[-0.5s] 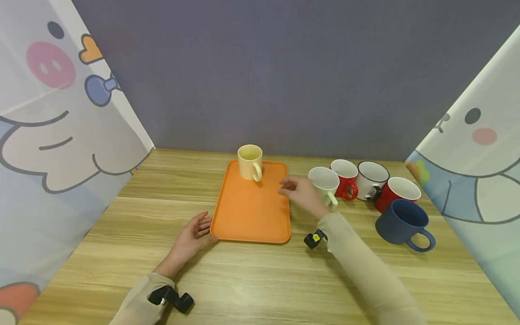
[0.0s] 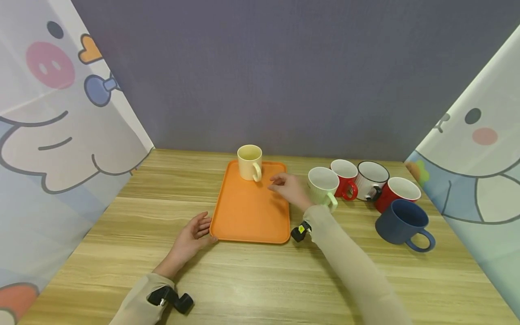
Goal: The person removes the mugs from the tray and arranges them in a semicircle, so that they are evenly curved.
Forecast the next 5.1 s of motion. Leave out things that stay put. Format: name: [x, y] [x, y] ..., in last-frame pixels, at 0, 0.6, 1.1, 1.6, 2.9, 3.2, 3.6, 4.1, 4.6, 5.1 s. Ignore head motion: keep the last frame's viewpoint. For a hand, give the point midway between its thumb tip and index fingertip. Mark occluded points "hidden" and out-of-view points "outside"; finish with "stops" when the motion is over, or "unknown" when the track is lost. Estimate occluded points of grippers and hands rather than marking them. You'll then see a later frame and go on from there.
pale yellow mug: [250, 162] [250, 162] [250, 162] [250, 162] [250, 168] [252, 171] [255, 173] [259, 176] [270, 182] [281, 192]
right hand: [269, 185] [260, 176] [254, 171] [250, 171] [252, 175] [255, 177] [259, 181] [267, 188] [279, 197] [294, 209]

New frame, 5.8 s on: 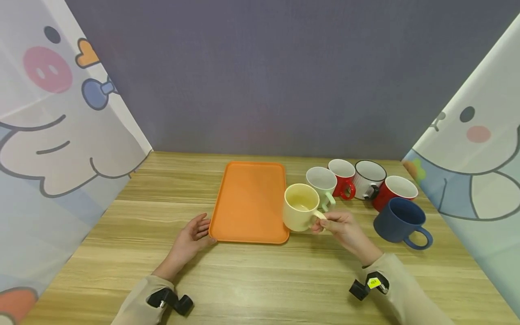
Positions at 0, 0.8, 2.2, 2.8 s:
pale yellow mug: [301, 207] [336, 225] [383, 237] hidden
right hand: [319, 226] [360, 248] [409, 264] unknown

